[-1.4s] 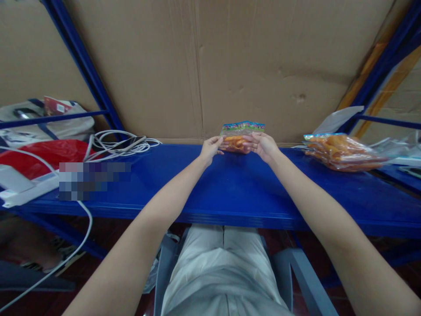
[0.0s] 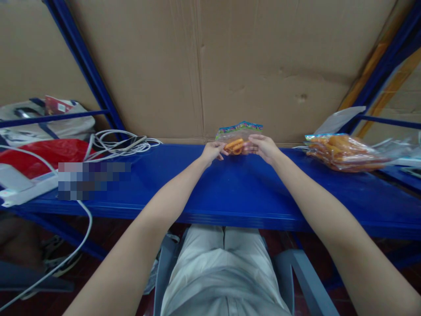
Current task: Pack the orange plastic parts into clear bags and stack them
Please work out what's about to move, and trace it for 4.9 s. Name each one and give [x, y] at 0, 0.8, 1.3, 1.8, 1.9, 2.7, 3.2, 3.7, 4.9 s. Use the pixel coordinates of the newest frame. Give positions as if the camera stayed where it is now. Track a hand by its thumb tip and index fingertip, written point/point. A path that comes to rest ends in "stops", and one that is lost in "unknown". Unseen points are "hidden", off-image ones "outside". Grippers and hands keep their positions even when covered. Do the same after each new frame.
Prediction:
clear plastic bag with colorful header: [238, 139] [239, 137] [245, 123] [238, 127] [239, 129] [231, 135] [230, 134] [227, 138] [241, 132]
left hand: [225, 144]/[228, 146] [232, 148]/[232, 150] [229, 132]/[228, 135] [210, 114]/[222, 122] [212, 118]/[220, 122] [213, 129]/[213, 125] [209, 132]/[214, 132] [205, 132]/[207, 137] [219, 135]/[219, 131]
right hand: [248, 138]/[248, 137] [252, 131]/[252, 136] [265, 112]/[259, 113] [266, 122]/[251, 122] [269, 121]/[249, 129] [251, 128]/[249, 140] [245, 138]/[249, 145] [245, 133]/[247, 143] [257, 130]/[255, 138]

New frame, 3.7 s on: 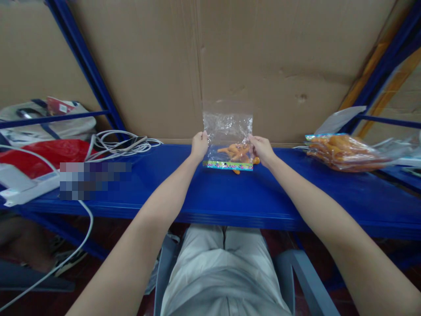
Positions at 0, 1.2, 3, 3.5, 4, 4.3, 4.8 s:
clear plastic bag with colorful header: [228, 138] [241, 132] [162, 146] [163, 146] [164, 147] [155, 145] [155, 145]
left hand: [206, 132]/[208, 137] [219, 135]/[220, 131] [152, 152]/[160, 150] unknown
right hand: [245, 133]/[248, 142] [258, 130]/[256, 138] [239, 155]/[236, 150] [240, 154]/[239, 148] [293, 134]/[286, 133] [325, 142]/[312, 140] [342, 150]/[318, 144]

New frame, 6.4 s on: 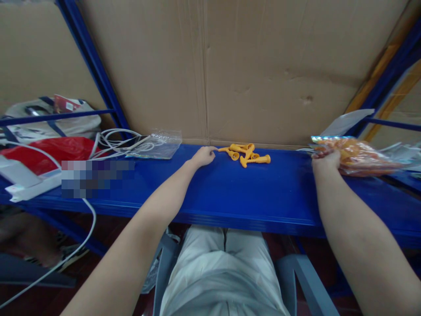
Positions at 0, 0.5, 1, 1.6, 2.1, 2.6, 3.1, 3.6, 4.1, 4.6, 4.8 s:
clear plastic bag with colorful header: [352, 152] [348, 149] [316, 130] [243, 146] [236, 149] [234, 143] [231, 147] [237, 135] [236, 130] [238, 132] [242, 127]
bunch of orange plastic parts: [351, 151] [347, 148] [316, 129] [242, 144] [236, 146] [234, 140] [231, 147] [235, 139] [235, 138] [235, 143] [237, 139]
left hand: [211, 154]/[218, 150] [212, 155]/[218, 150] [212, 154]/[218, 151] [219, 153]/[226, 137] [212, 146]/[219, 135] [212, 144]/[216, 130] [219, 152]/[219, 148] [220, 130]/[224, 123] [231, 127]/[229, 132] [225, 126]/[226, 130] [231, 125]/[231, 120]
right hand: [331, 151]/[331, 151] [321, 141]/[320, 136] [290, 132]/[292, 129] [247, 150]/[246, 149] [244, 152]/[244, 148] [246, 140]/[241, 139] [241, 148]/[236, 148] [252, 125]/[252, 130] [251, 109]/[251, 114] [245, 126]/[248, 129] [251, 117]/[251, 121]

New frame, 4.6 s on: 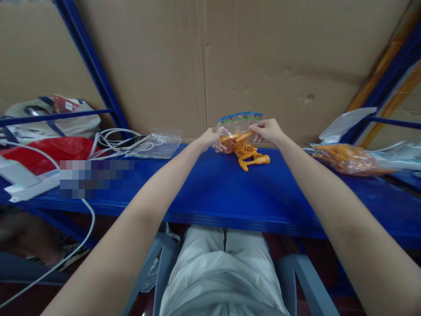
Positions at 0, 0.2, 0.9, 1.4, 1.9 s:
clear plastic bag with colorful header: [237, 132] [242, 127] [241, 129] [245, 114] [248, 99]
bunch of orange plastic parts: [235, 142] [237, 138] [234, 147] [232, 151] [232, 151]
left hand: [224, 126]/[226, 129] [231, 124]/[230, 119] [230, 134]/[229, 130] [227, 126]/[230, 129] [218, 106]/[218, 100]
right hand: [245, 125]/[248, 128] [251, 116]/[251, 120] [250, 113]/[249, 119] [256, 100]/[253, 107] [270, 83]/[264, 89]

